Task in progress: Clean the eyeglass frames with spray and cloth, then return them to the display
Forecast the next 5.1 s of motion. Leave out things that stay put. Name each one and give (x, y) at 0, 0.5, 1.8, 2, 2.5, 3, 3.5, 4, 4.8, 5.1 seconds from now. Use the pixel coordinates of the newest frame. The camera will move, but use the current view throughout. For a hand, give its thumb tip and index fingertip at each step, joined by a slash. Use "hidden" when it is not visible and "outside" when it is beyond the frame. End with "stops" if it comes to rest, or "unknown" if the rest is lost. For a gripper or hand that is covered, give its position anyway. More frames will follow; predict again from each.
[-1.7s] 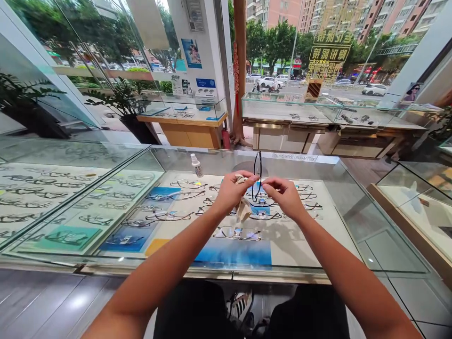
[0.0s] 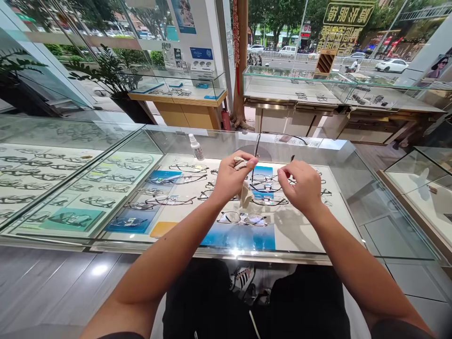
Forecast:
black thin-rimmed eyeglasses: (256, 164) (270, 164) (290, 159) (289, 157) (289, 156) (291, 156) (294, 156) (288, 162) (275, 169) (274, 169)
beige cleaning cloth: (244, 185) (247, 193) (232, 145) (240, 142) (244, 150) (230, 157) stops
small white spray bottle: (196, 148) (196, 148) (196, 148) (196, 148) (196, 148) (191, 141) (201, 124) (247, 156) (257, 163) (257, 162)
left hand: (260, 159)/(256, 165) (270, 169)/(266, 173) (232, 124)/(236, 121) (240, 128)/(242, 125) (234, 134)/(232, 136) (204, 142)/(182, 133) (209, 129)/(208, 126) (241, 129)/(253, 162) (265, 152)/(262, 165) (267, 154)/(261, 165)
right hand: (281, 170)/(280, 177) (263, 182)/(261, 171) (282, 168)/(274, 164) (282, 168)/(275, 164) (282, 168)/(274, 165) (286, 165)/(276, 163) (289, 162)/(279, 162) (285, 166)/(272, 171) (273, 177)/(264, 185) (272, 179)/(263, 186)

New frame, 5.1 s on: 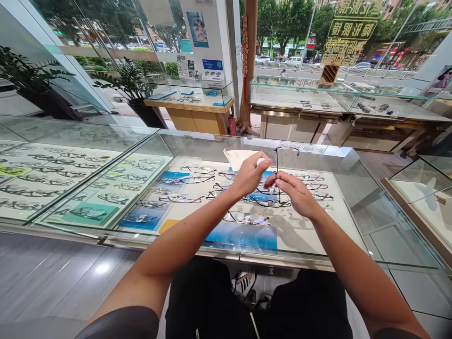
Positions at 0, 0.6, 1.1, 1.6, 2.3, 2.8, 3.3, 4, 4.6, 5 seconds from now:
black thin-rimmed eyeglasses: (278, 171) (294, 162) (297, 161) (297, 160) (297, 161) (297, 159) (296, 158) (289, 112) (282, 121) (282, 120)
beige cleaning cloth: (238, 158) (238, 158) (238, 158) (238, 158) (238, 158) (245, 159) (251, 150) (271, 121) (267, 122) (271, 108)
small white spray bottle: (262, 164) (270, 174) (259, 160) (205, 136) (201, 147) stops
left hand: (271, 157)/(265, 168) (282, 170)/(272, 180) (267, 153)/(265, 167) (213, 141)/(212, 140) (204, 152)/(194, 140) (236, 153)/(231, 152) unknown
right hand: (275, 180)/(267, 187) (290, 167)/(279, 171) (294, 166)/(283, 167) (294, 164)/(284, 166) (294, 164)/(285, 166) (292, 164)/(283, 165) (292, 164)/(283, 166) (282, 113)/(272, 128) (277, 124)/(269, 139) (277, 124)/(269, 139)

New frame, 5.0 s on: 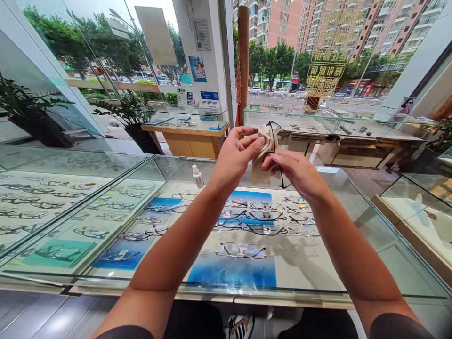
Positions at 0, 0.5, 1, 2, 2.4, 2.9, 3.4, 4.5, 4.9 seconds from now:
black thin-rimmed eyeglasses: (275, 152) (276, 153) (275, 158) (281, 154) (279, 159) (278, 157) (275, 157) (273, 160) (271, 162)
beige cleaning cloth: (265, 146) (276, 144) (273, 155) (273, 151) (272, 157) (270, 155) stops
left hand: (266, 138)/(253, 133) (278, 148)/(275, 145) (280, 151)/(267, 157) (278, 163)/(272, 154) (274, 145)/(270, 156) (271, 142)/(267, 155) (270, 138)/(269, 146) (265, 133)/(268, 148) (266, 134)/(266, 147)
right hand: (270, 156)/(264, 169) (272, 159)/(266, 174) (271, 168)/(264, 179) (280, 163)/(277, 170) (278, 165)/(275, 172) (276, 161)/(273, 170) (272, 162)/(269, 167) (270, 164)/(266, 170) (267, 165)/(264, 173)

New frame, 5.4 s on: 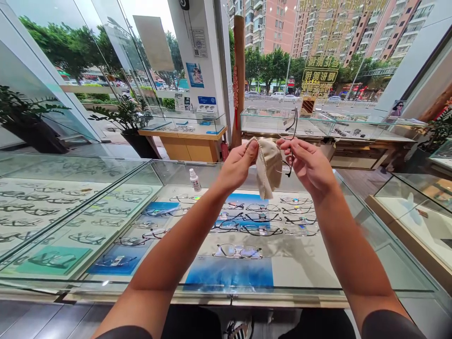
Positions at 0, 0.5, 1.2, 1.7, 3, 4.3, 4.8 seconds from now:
black thin-rimmed eyeglasses: (293, 141) (284, 142) (282, 139) (281, 140) (294, 140) (271, 153) (271, 159)
beige cleaning cloth: (268, 164) (273, 180) (268, 171) (267, 164) (264, 165) (243, 158) (245, 167)
left hand: (259, 141)/(265, 157) (278, 160)/(281, 167) (279, 158)/(280, 156) (277, 159)/(278, 159) (254, 138)/(259, 150) (276, 177)/(261, 133) (278, 178)/(262, 146)
right hand: (289, 144)/(283, 148) (282, 144)/(274, 148) (275, 145)/(266, 148) (275, 146)/(266, 148) (293, 137)/(287, 137) (285, 159)/(285, 175) (287, 161)/(287, 179)

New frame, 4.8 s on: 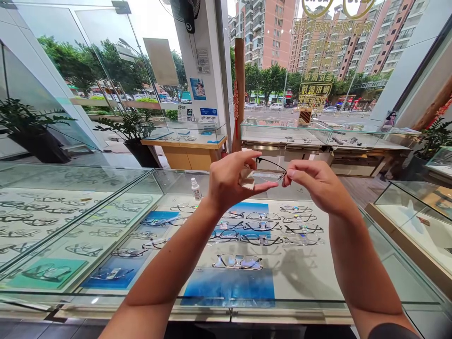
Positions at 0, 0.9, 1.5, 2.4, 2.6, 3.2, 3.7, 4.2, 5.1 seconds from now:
black thin-rimmed eyeglasses: (270, 169) (271, 148) (271, 145) (270, 144) (270, 144) (266, 146) (268, 144) (266, 146) (265, 147)
beige cleaning cloth: (246, 176) (229, 164) (232, 157) (232, 159) (233, 160) (230, 161) (228, 156) stops
left hand: (277, 187)/(262, 157) (261, 160)/(238, 141) (258, 154)/(243, 139) (255, 154)/(240, 139) (255, 153)/(241, 140) (256, 155)/(237, 139) (253, 151)/(240, 136) (254, 153)/(241, 139) (254, 153)/(238, 140)
right hand: (286, 171)/(286, 188) (291, 163)/(299, 143) (287, 155)/(295, 137) (291, 155)/(300, 138) (292, 155)/(298, 139) (286, 157)/(290, 143) (292, 155)/(296, 140) (292, 155)/(293, 142) (282, 158)/(292, 145)

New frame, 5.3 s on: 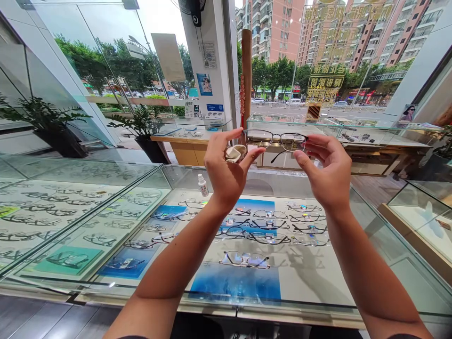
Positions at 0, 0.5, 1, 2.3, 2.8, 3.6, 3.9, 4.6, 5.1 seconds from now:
black thin-rimmed eyeglasses: (275, 141) (278, 141) (278, 139) (278, 140) (277, 139) (273, 139) (275, 141) (275, 146) (276, 156)
beige cleaning cloth: (235, 153) (235, 151) (235, 151) (233, 150) (237, 153) (234, 156) (236, 158) (248, 159) (257, 164)
left hand: (262, 148)/(246, 132) (265, 149)/(250, 134) (264, 149)/(248, 131) (262, 147)/(248, 131) (265, 148)/(246, 125) (264, 148)/(239, 126) (267, 149)/(243, 129) (274, 160)/(258, 132) (282, 167)/(268, 138)
right hand: (295, 153)/(306, 138) (299, 152)/(312, 137) (301, 151)/(313, 135) (297, 153)/(312, 137) (296, 153)/(311, 133) (305, 151)/(310, 133) (312, 143)/(301, 142) (296, 154)/(294, 149) (288, 162)/(287, 162)

